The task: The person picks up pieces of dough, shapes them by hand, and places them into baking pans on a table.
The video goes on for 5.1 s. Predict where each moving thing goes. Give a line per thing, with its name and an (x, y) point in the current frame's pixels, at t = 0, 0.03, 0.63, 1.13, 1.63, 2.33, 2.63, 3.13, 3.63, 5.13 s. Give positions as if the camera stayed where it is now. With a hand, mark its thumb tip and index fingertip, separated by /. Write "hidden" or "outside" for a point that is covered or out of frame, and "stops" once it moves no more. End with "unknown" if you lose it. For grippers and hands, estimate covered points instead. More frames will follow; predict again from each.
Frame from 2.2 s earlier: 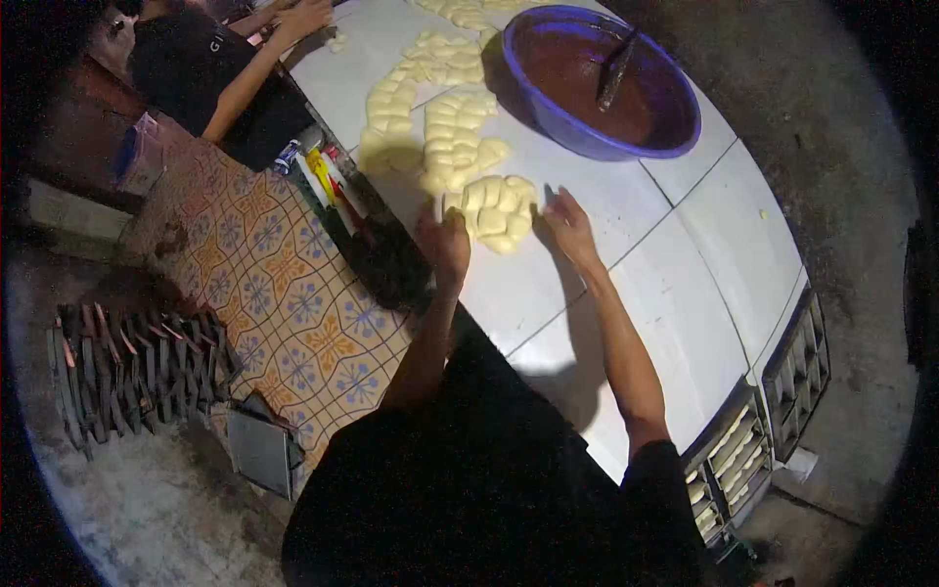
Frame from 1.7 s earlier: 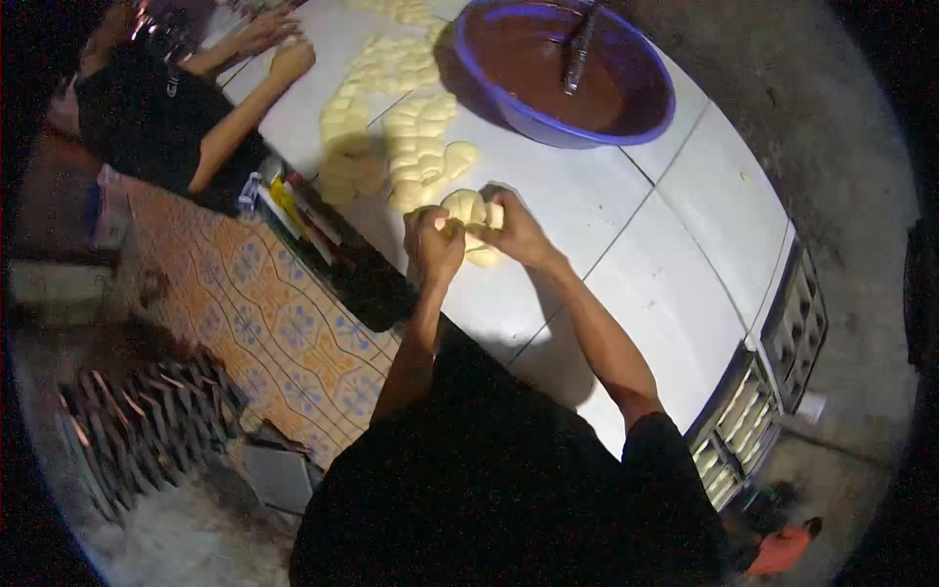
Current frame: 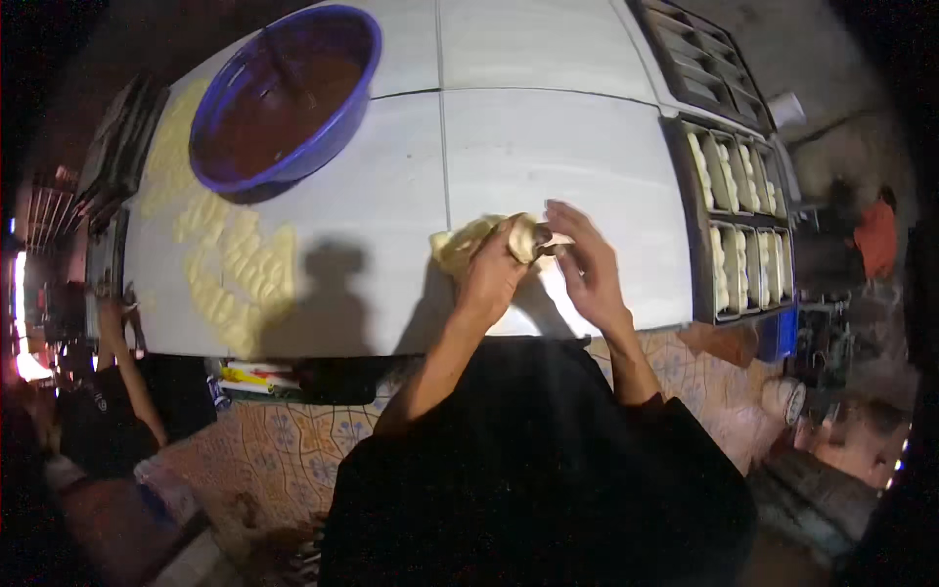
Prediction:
filled dough ball: (528, 239) (524, 241) (514, 244) (452, 180) (394, 125) (489, 219) (526, 261) (562, 207) stops
filled dough ball: hidden hidden hidden hidden hidden hidden hidden hidden (644, 232) (350, 97)
left hand: (507, 230)/(525, 216) (500, 228)/(515, 212) (493, 235)/(495, 228) (315, 69)/(318, 88) (332, 84)/(395, 107) (511, 243)/(507, 240) (532, 260)/(522, 243) (505, 250)/(509, 232) (536, 274)/(524, 211) (302, 88)/(342, 78)
right hand: (558, 258)/(548, 224) (554, 248)/(545, 214) (490, 242)/(478, 211) (516, 201)/(485, 165) (497, 175)/(489, 164) (521, 251)/(512, 237) (535, 247)/(535, 217) (585, 218)/(591, 198) (642, 222)/(654, 204) (523, 182)/(513, 148)

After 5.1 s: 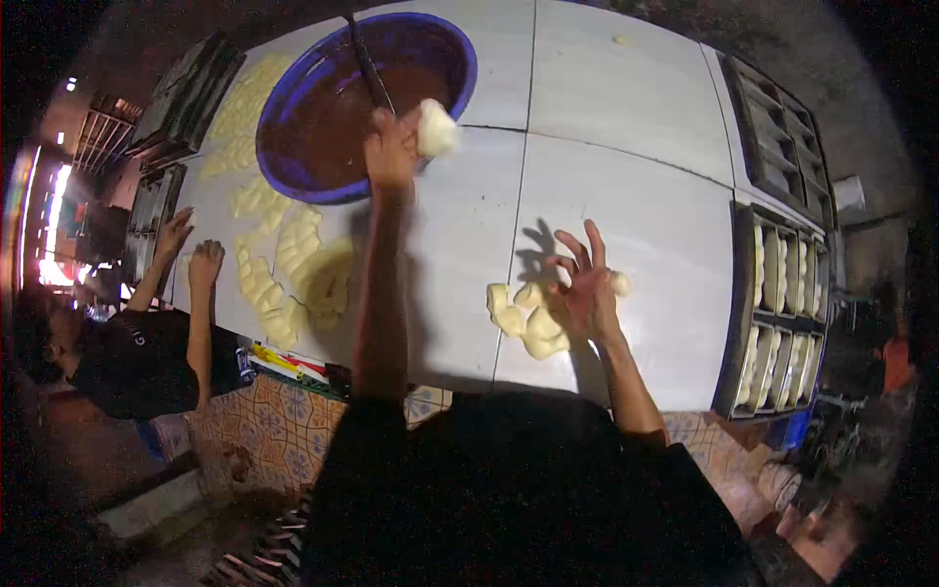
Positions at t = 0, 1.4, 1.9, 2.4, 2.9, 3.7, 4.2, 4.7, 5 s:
filled dough ball: (434, 129) (552, 329) (553, 340) (632, 268) stops
pale dough piece: hidden hidden hidden hidden (568, 304) (736, 329) (665, 319) stops
pale dough piece: hidden hidden hidden hidden hidden hidden (561, 331) (742, 383) (639, 342)
left hand: (386, 114)/(429, 107) (545, 320)/(544, 313) (554, 335)/(557, 320) (530, 297)/(536, 291) (562, 332)/(561, 278) (566, 315)/(564, 304) (562, 318)/(567, 313) (557, 306)/(561, 302) (555, 315)/(564, 314)
right hand: (591, 266)/(587, 219) (554, 325)/(552, 312) (553, 335)/(555, 309) (639, 278)/(640, 252) (576, 310)/(584, 294) (761, 336)/(769, 320) (570, 349)/(580, 323) (730, 375)/(728, 348) (579, 346)/(598, 310)

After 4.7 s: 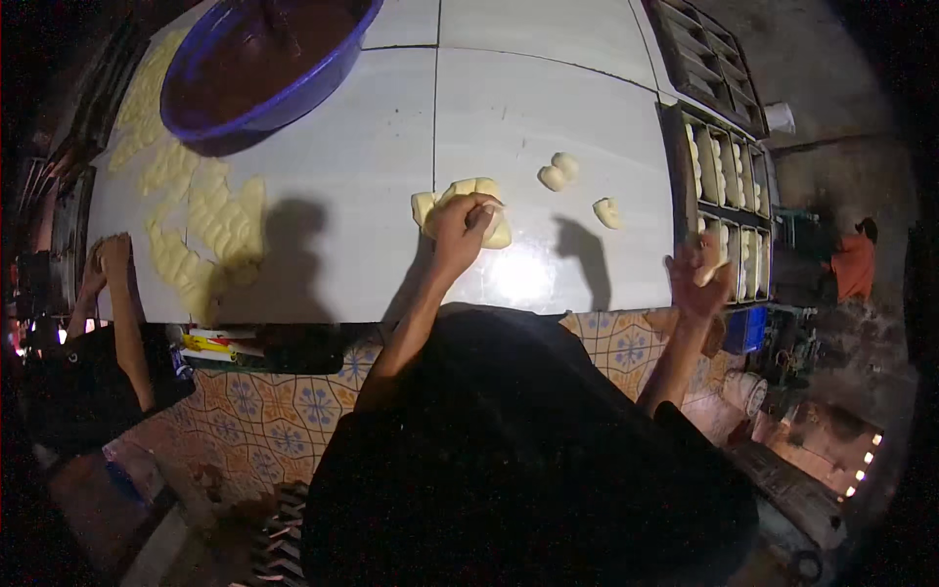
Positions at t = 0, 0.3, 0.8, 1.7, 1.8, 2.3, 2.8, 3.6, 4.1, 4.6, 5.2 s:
pale dough piece: (707, 258) (585, 236) stops
crescent dough piece: hidden (496, 230) (557, 265) (535, 244) stops
pale dough piece: hidden hidden hidden (528, 213) (647, 170) (504, 143) stops
pale dough piece: hidden hidden hidden hidden hidden (436, 244) (494, 192) stops
pale dough piece: hidden hidden hidden hidden (435, 234) (390, 251) (427, 244) (487, 207) (305, 45) (429, 85) (491, 220)
left hand: (491, 206)/(494, 202) (490, 212)/(500, 210) (396, 211)/(398, 207) (490, 256)/(480, 215) (444, 223)/(459, 212) (409, 233)/(399, 185) (417, 210)/(442, 184) (455, 207)/(471, 198) (312, 0)/(314, 32) (358, 38)/(416, 64) (474, 220)/(476, 206)
right hand: (693, 252)/(683, 226) (522, 247)/(535, 207) (579, 268)/(576, 253) (527, 216)/(523, 190) (631, 171)/(643, 144) (437, 258)/(433, 243) (516, 211)/(516, 173) (464, 214)/(451, 187) (485, 177)/(487, 126) (481, 151)/(469, 136) (502, 205)/(501, 180)

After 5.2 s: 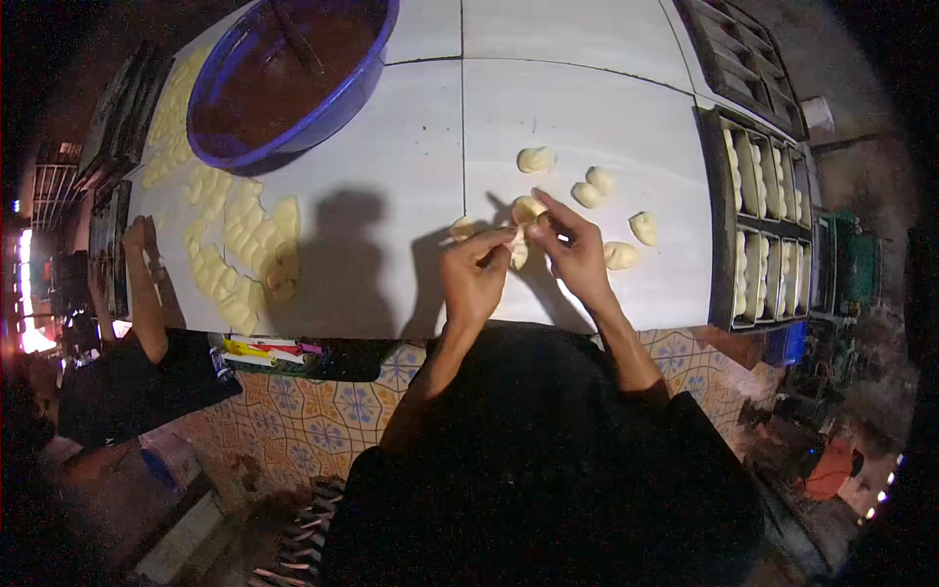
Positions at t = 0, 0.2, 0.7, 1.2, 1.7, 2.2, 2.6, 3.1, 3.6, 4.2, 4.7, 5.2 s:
pale dough piece: (619, 255) (619, 255) (619, 255) (619, 255) (619, 255) (623, 255) (627, 254) (544, 249) (517, 192) (505, 202) (497, 209) (506, 255)
pale dough piece: (518, 247) (517, 258) (526, 264) (545, 271) (575, 239) (598, 214) (607, 214) stops
left hand: (504, 243)/(505, 228) (507, 256)/(510, 231) (535, 265)/(531, 259) (553, 273)/(536, 238) (555, 278)/(545, 238) (499, 244)/(501, 234) (491, 246)/(497, 240) (539, 252)/(538, 231) (366, 198)/(486, 159) (337, 50)/(342, 93) (488, 201)/(488, 182) (498, 246)/(505, 232)
right hand: (531, 229)/(530, 202) (531, 280)/(528, 263) (541, 261)/(534, 250) (555, 264)/(546, 247) (550, 289)/(541, 258) (607, 231)/(613, 204) (628, 248)/(639, 224) (552, 252)/(550, 230) (530, 274)/(521, 184) (521, 222)/(534, 172) (524, 197)/(507, 202) (514, 268)/(511, 251)

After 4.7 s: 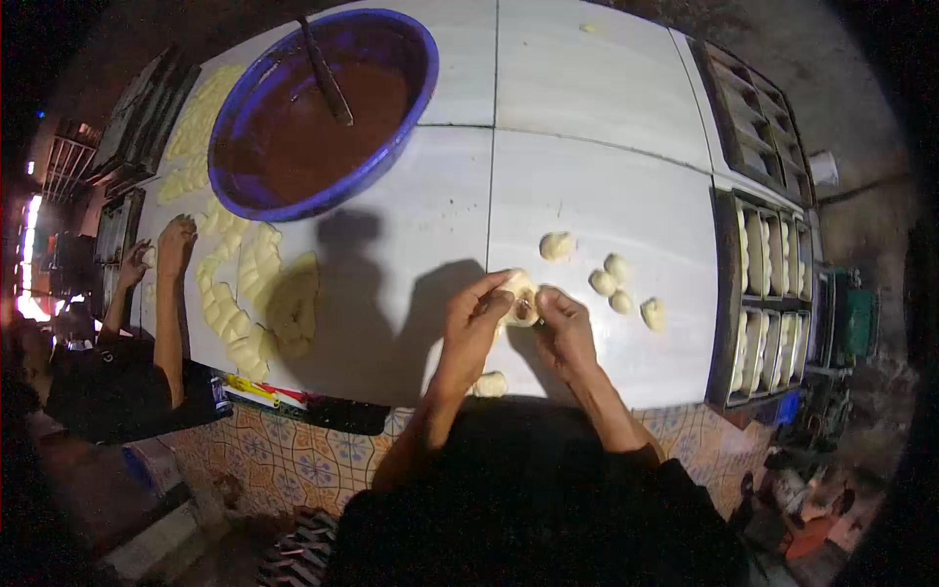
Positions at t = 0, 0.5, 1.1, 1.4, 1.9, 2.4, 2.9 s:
pale dough piece: (653, 314) (653, 314) (653, 314) (653, 314) (644, 318) (635, 322) (646, 311)
pale dough piece: (519, 299) (523, 343) (556, 357) (551, 371) (631, 281) (630, 284) hidden
left hand: (513, 294)/(514, 272) (516, 333)/(524, 319) (545, 352)/(539, 340) (552, 364)/(546, 308) (523, 330)/(527, 310) (529, 335)/(536, 323) (539, 364)/(545, 354)
right hand: (546, 289)/(529, 290) (531, 357)/(529, 341) (552, 352)/(548, 341) (553, 354)/(551, 322) (640, 288)/(640, 266) (629, 333)/(639, 305) (593, 273)/(604, 258)

